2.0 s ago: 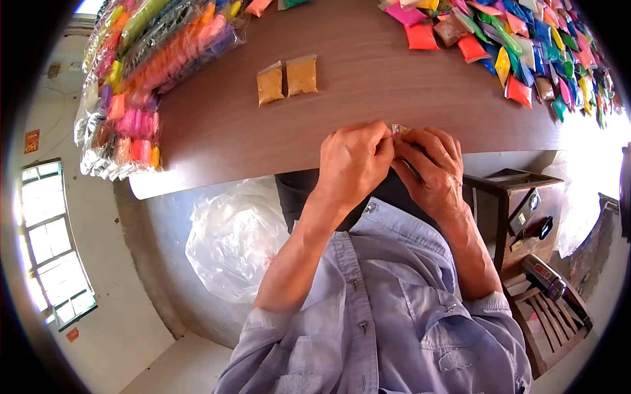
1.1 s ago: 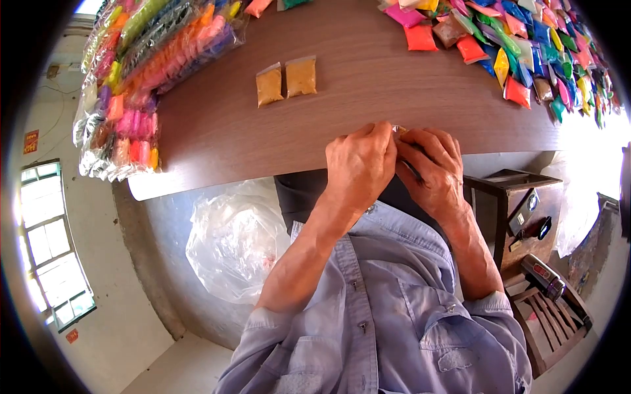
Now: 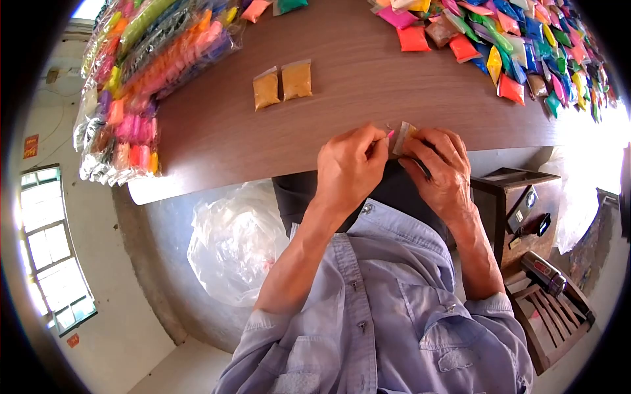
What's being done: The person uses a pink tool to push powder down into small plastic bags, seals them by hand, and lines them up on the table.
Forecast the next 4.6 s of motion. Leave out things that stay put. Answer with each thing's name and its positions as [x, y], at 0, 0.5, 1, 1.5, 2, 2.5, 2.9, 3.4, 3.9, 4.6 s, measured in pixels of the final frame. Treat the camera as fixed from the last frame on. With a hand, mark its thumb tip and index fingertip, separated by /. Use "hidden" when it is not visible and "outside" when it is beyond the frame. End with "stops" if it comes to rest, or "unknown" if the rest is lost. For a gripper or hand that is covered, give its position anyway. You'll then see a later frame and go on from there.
pink plastic tool: [388, 136] [402, 135] [404, 158] [249, 140] [364, 153] [242, 133] [221, 133] [225, 141] stops
small bag of tan powder: [405, 140] [484, 134] [494, 152] [448, 146] [419, 149] [416, 147] [419, 118] [399, 111] [395, 108] [393, 106]
left hand: [382, 138]/[378, 141] [400, 140]/[395, 143] [400, 162]/[399, 159] [247, 143]/[245, 144] [355, 158]/[353, 154] [237, 139]/[235, 138] [217, 137]/[214, 133] [221, 135]/[209, 133] [398, 121]/[385, 126] [396, 121]/[387, 130]
right hand: [409, 162]/[410, 146] [491, 139]/[491, 127] [495, 156]/[489, 137] [448, 151]/[441, 132] [432, 145]/[416, 134] [422, 143]/[411, 131] [416, 119]/[417, 113] [402, 103]/[407, 105] [410, 104]/[404, 110] [416, 97]/[408, 110]

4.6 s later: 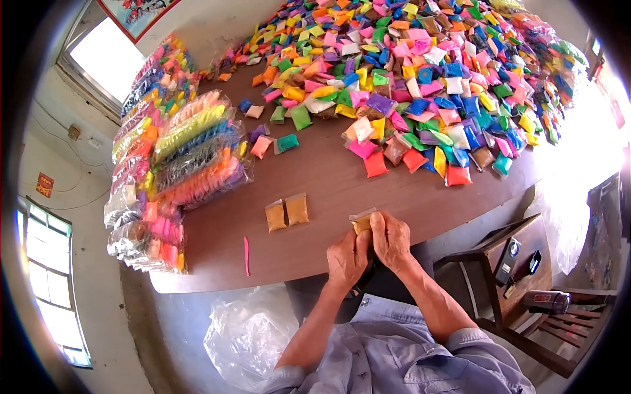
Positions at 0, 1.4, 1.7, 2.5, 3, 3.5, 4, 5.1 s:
small bag of tan powder: [363, 223] [397, 202] [392, 201] [392, 203] [389, 206] [394, 202] stops
left hand: [365, 232]/[362, 239] [393, 204]/[392, 205] [390, 203]/[389, 204] [392, 200]/[387, 208] [387, 195]/[385, 204] [394, 205]/[395, 202] [394, 210]/[391, 208] [392, 217]/[389, 203]
right hand: [375, 214]/[374, 223] [406, 193]/[401, 201] [403, 192]/[394, 200] [400, 195]/[396, 202] [396, 193]/[397, 203] [405, 194]/[401, 202] [406, 189]/[399, 202] [389, 201]/[393, 190]

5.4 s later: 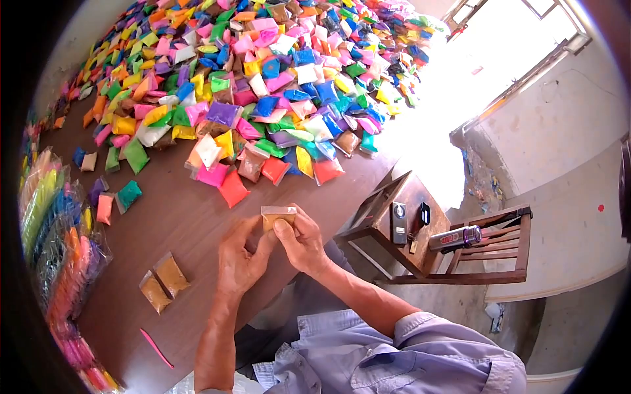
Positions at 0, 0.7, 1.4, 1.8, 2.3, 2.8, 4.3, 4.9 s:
small bag of tan powder: [277, 220] [275, 219] [271, 228] [271, 229] [269, 228] [270, 222] [257, 234] [257, 235]
left hand: [268, 232]/[261, 222] [266, 227]/[265, 220] [260, 225]/[259, 222] [260, 223]/[258, 222] [262, 226]/[260, 221] [263, 227]/[258, 223] [156, 350]/[153, 352] [152, 350]/[149, 350]

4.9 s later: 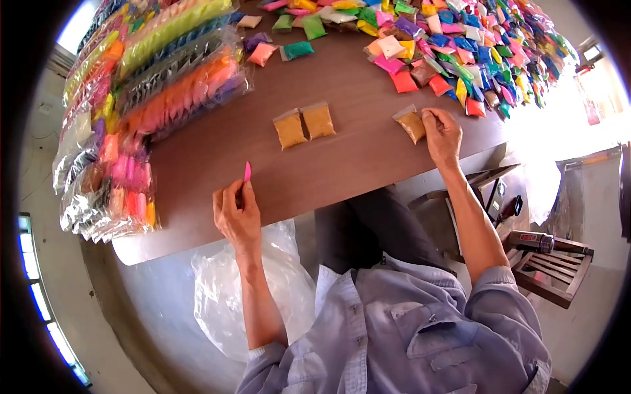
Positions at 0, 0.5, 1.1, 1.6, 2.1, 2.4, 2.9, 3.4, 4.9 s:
pink plastic tool: [246, 174] [246, 174] [240, 176] [240, 177] [245, 173] [247, 169] [315, 155] [404, 130] [409, 114]
small bag of tan powder: [411, 124] [411, 125] [413, 123] [412, 116] [409, 112] [408, 113] [414, 126] [407, 124] [411, 134]
left hand: [245, 184]/[241, 183] [245, 184]/[242, 183] [239, 183]/[237, 183] [239, 184]/[236, 184] [242, 179]/[239, 181] [243, 178]/[237, 179] [312, 167]/[306, 166] [398, 135]/[396, 129] [405, 112]/[400, 112]
right hand: [427, 113]/[424, 111] [426, 113]/[424, 112] [427, 111]/[426, 110] [427, 107]/[426, 107] [428, 104]/[426, 104] [427, 104]/[426, 103] [436, 123]/[433, 113] [422, 150]/[422, 128] [425, 146]/[426, 135]

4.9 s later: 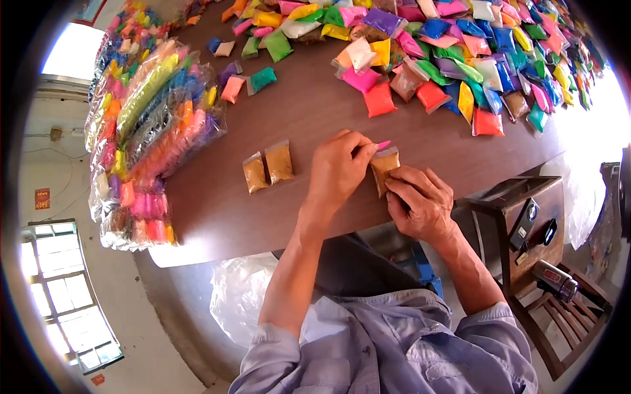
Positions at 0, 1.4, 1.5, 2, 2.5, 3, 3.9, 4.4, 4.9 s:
pink plastic tool: [381, 147] [227, 203] stops
small bag of tan powder: [385, 170] [332, 157] [315, 154] [304, 154] stops
pair of dark brown powder bags: hidden [291, 41] [291, 41] [291, 41] [291, 41] [297, 37] [308, 29] [293, 41] [292, 18]
left hand: [373, 146]/[367, 146] [225, 210]/[225, 213] [226, 211]/[226, 214] stops
right hand: [397, 191]/[392, 180] [337, 175]/[330, 159] [318, 172]/[311, 157] [304, 168]/[296, 156] [312, 143]/[307, 131] [301, 65]/[292, 62] [331, 11]/[330, 9] [311, 48]/[307, 37] [309, 13]/[306, 8]

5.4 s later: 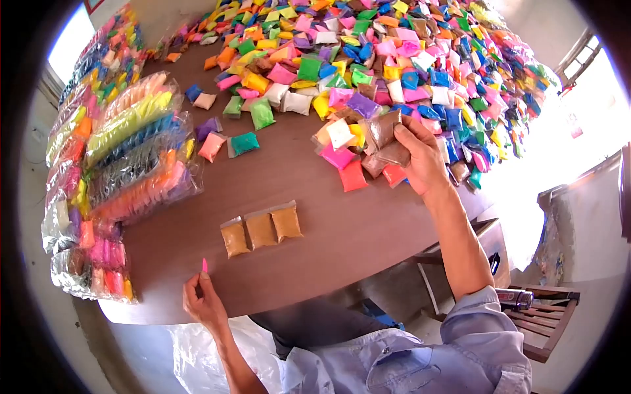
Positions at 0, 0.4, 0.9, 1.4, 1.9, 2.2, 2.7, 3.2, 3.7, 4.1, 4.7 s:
pink plastic tool: [204, 268] [204, 266] [205, 266] [204, 266] [204, 267] [204, 267] [205, 266] [204, 267] [204, 267] [203, 266] [385, 267]
pair of dark brown powder bags: [387, 138] [410, 167] [479, 174] hidden hidden hidden hidden hidden hidden hidden hidden
tan powder bag with green patch: hidden hidden hidden hidden hidden hidden hidden hidden [394, 166] [388, 252] [388, 248]
left hand: [202, 273]/[202, 277] [202, 272]/[201, 274] [201, 271]/[199, 272] [200, 271]/[200, 272] [201, 272]/[199, 273] [201, 272]/[201, 274] [201, 271]/[201, 276] [201, 273]/[200, 276] [201, 273]/[201, 276] [200, 273]/[200, 276] [376, 271]/[376, 268]
right hand: [398, 124]/[386, 116] [417, 157]/[406, 148] [484, 175]/[480, 167] [490, 162]/[496, 155] [444, 186]/[444, 177] [400, 193]/[404, 181] [384, 169]/[391, 152] [375, 146]/[382, 138] [415, 158]/[415, 158] [397, 241]/[397, 230] [397, 259]/[391, 270]

